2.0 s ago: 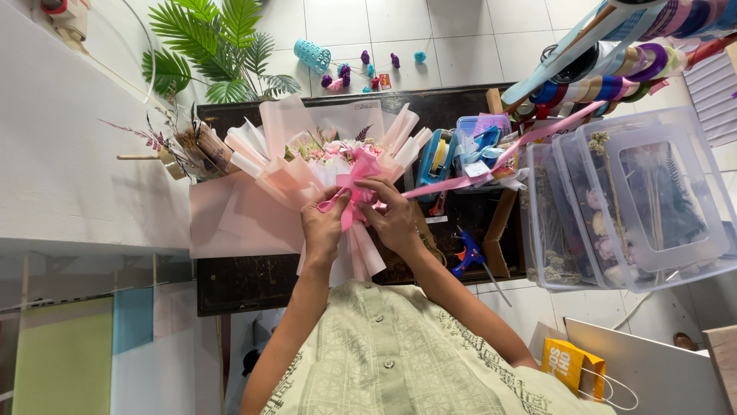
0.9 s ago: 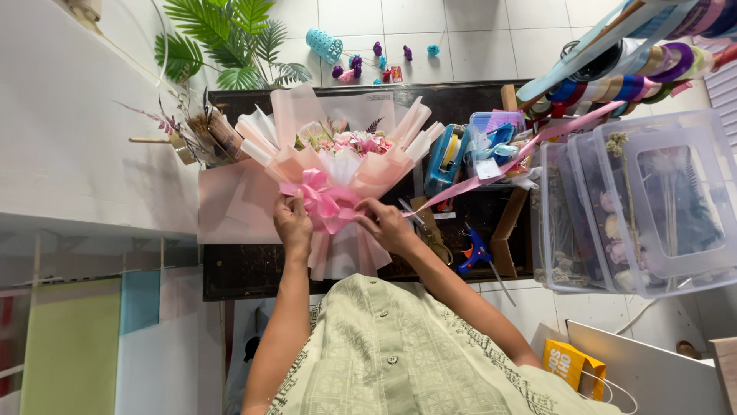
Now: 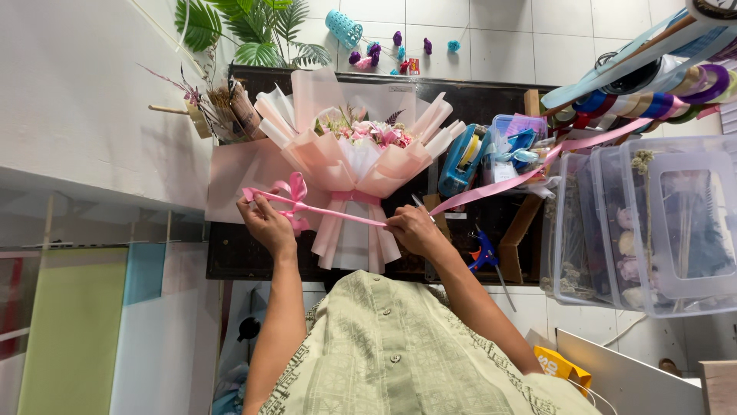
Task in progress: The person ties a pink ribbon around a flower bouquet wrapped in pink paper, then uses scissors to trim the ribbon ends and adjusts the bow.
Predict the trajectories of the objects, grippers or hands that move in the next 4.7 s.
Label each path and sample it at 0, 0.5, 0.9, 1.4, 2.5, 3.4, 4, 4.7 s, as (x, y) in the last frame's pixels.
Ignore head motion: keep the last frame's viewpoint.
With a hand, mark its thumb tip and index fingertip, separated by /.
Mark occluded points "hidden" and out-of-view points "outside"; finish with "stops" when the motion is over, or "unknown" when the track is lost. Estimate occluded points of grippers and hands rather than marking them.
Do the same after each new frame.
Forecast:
pink satin ribbon: (302, 205) (339, 194) (347, 192) (347, 197) (360, 192) (353, 194) (374, 196) (375, 190)
left hand: (257, 193)/(259, 193) (329, 185)/(326, 183) (343, 185)/(346, 190) (337, 176)/(344, 187) (353, 185)/(352, 177) (327, 176)/(328, 170) (365, 180)/(361, 180) (371, 179)/(362, 171)
right hand: (386, 229)/(391, 233) (340, 210)/(336, 184) (350, 184)/(348, 184) (365, 181)/(364, 188) (368, 192)/(366, 194) (385, 180)/(380, 184) (390, 180)/(386, 183) (363, 188)/(373, 184)

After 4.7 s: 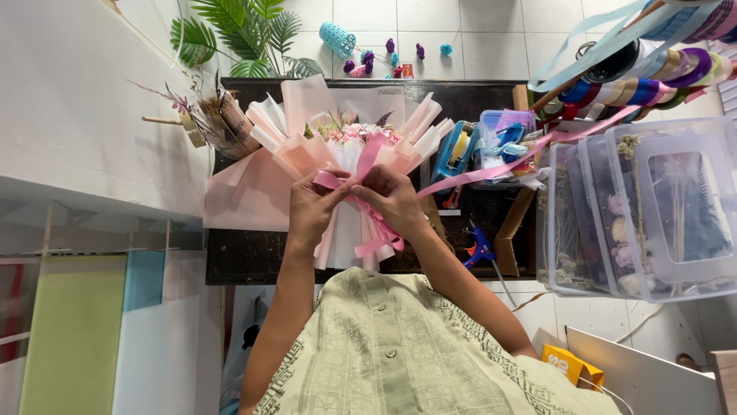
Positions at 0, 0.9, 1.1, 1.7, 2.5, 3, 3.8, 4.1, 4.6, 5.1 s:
pink satin ribbon: (360, 190) (355, 190) (357, 192) (362, 199) (360, 198) (366, 177) (373, 186) (377, 179) (384, 179) (379, 183)
left hand: (355, 179)/(347, 172) (355, 182)/(356, 183) (353, 180)/(359, 187) (366, 208)/(361, 205) (364, 207)/(358, 204) (372, 198)/(364, 194) (368, 190)/(356, 172) (365, 190)/(352, 169) (366, 197)/(353, 178) (381, 183)/(377, 173)
right hand: (349, 188)/(358, 184) (357, 189)/(361, 187) (358, 184)/(362, 184) (364, 183)/(366, 182) (362, 183)/(363, 185) (370, 181)/(370, 184) (374, 181)/(372, 185) (386, 177)/(379, 184) (396, 167)/(394, 169) (384, 174)/(381, 176)

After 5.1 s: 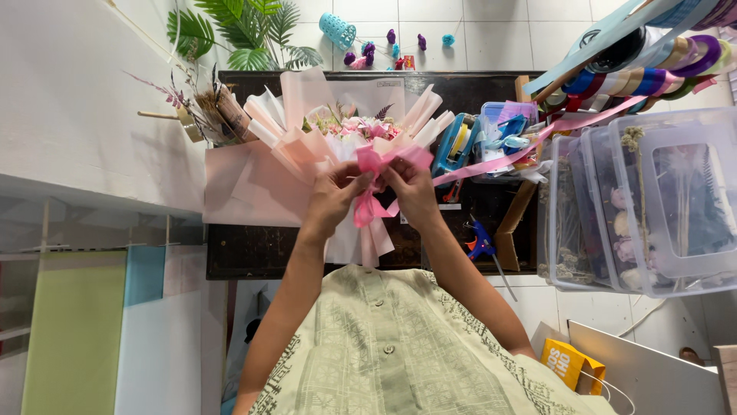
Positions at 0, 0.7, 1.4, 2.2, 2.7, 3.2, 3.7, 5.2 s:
pink satin ribbon: (377, 175) (360, 185) (361, 187) (338, 185) (334, 187) (326, 194) (344, 204) (329, 197)
left hand: (378, 175)/(375, 165) (362, 163)/(357, 163) (365, 188)/(362, 181) (341, 183)/(341, 178) (336, 183)/(337, 178) (334, 182)/(334, 185) (351, 225)/(345, 219) (337, 206)/(333, 194)
right hand: (381, 166)/(379, 168) (357, 181)/(363, 178) (367, 178)/(368, 169) (350, 204)/(353, 203) (349, 207)/(349, 208) (353, 206)/(354, 201) (362, 185)/(343, 145) (337, 210)/(335, 214)

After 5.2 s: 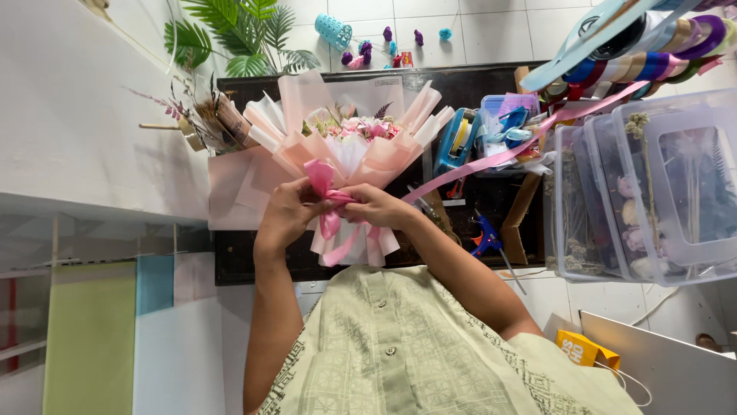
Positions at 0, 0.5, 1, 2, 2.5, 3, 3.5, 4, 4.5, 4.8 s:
pink satin ribbon: (330, 198) (345, 200) (377, 177) (361, 178) (387, 183) (412, 197) (416, 188) (401, 174) (428, 185) (425, 189)
gold-handled scissors: (432, 216) (432, 216) (432, 216) (432, 216) (435, 217) (437, 219) (439, 220) (440, 217) (486, 166) (464, 155)
left hand: (339, 207)/(334, 195) (339, 204)/(340, 193) (348, 161)/(349, 152) (400, 215)/(397, 208) (416, 188)/(415, 190) (415, 199)/(412, 198) (424, 180)/(421, 185) (400, 167)/(399, 166) (436, 187)/(429, 181) (431, 203)/(427, 191)
right hand: (339, 211)/(337, 215) (377, 209)/(389, 213) (423, 220)/(420, 218) (414, 209)/(417, 208) (412, 180)/(419, 178) (417, 177)/(422, 173) (436, 226)/(442, 224) (439, 243)/(447, 237) (443, 192)/(452, 196) (428, 184)/(442, 186)

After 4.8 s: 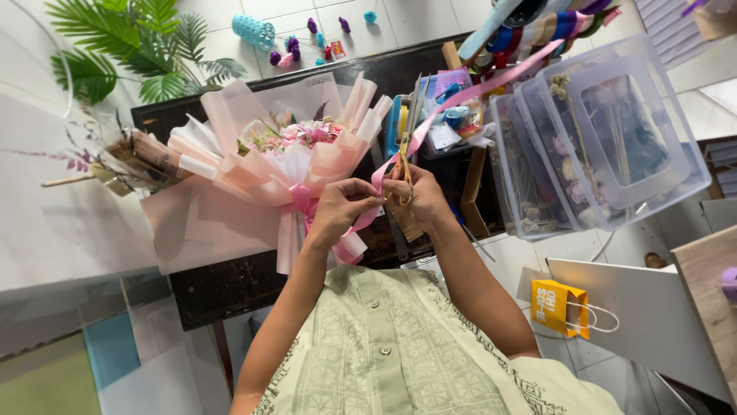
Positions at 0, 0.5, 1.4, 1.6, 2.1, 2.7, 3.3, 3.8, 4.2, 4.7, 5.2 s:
pink satin ribbon: (375, 190) (372, 187) (374, 185) (373, 184) (370, 186) (345, 168) (348, 179) (357, 172) (359, 170) (355, 173) (348, 187)
gold-handled scissors: (405, 150) (401, 139) (412, 127) (400, 143) (391, 138) (393, 198) (386, 211) stops
left hand: (384, 204)/(378, 192) (377, 204)/(373, 193) (372, 203)/(373, 195) (377, 200)/(375, 192) (379, 209)/(377, 193) (356, 163)/(348, 140) (361, 184)/(352, 151) (369, 184)/(361, 149) (370, 181)/(363, 147) (370, 182)/(362, 144) (361, 180)/(353, 140)
right hand: (377, 184)/(391, 183) (372, 166)/(386, 165) (380, 161)/(393, 160) (368, 183)/(386, 177) (364, 178)/(374, 172) (387, 222)/(404, 231) (391, 241)/(409, 250) (389, 233)/(406, 244) (389, 228)/(405, 240) (387, 230)/(404, 243) (389, 236)/(407, 246)

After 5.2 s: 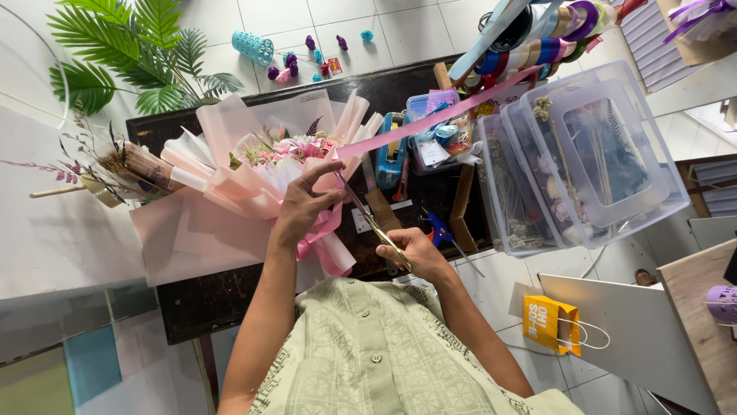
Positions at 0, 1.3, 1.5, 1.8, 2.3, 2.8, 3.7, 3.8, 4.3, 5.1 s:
pink satin ribbon: (335, 202) (332, 203) (334, 203) (334, 202) (340, 212) (316, 238) (321, 227) (314, 228) (307, 227) (314, 226)
gold-handled scissors: (373, 224) (370, 227) (371, 226) (371, 224) (384, 210) (402, 212) (332, 185) (325, 183) (334, 178) (344, 172)
left hand: (348, 195)/(340, 156) (349, 199)/(340, 161) (351, 202)/(342, 163) (351, 201)/(342, 163) (350, 178)/(325, 135) (316, 261)/(324, 249) (329, 236)/(325, 227) (313, 226)/(315, 218) (298, 197)/(294, 194) (322, 200)/(319, 195)
right hand: (375, 250)/(393, 261) (373, 256)/(388, 263) (373, 254)/(388, 262) (372, 254)/(387, 262) (378, 236)/(391, 249) (385, 234)/(394, 247) (314, 219)/(324, 219) (308, 220)/(321, 218) (322, 212)/(333, 210) (319, 209)/(336, 210)

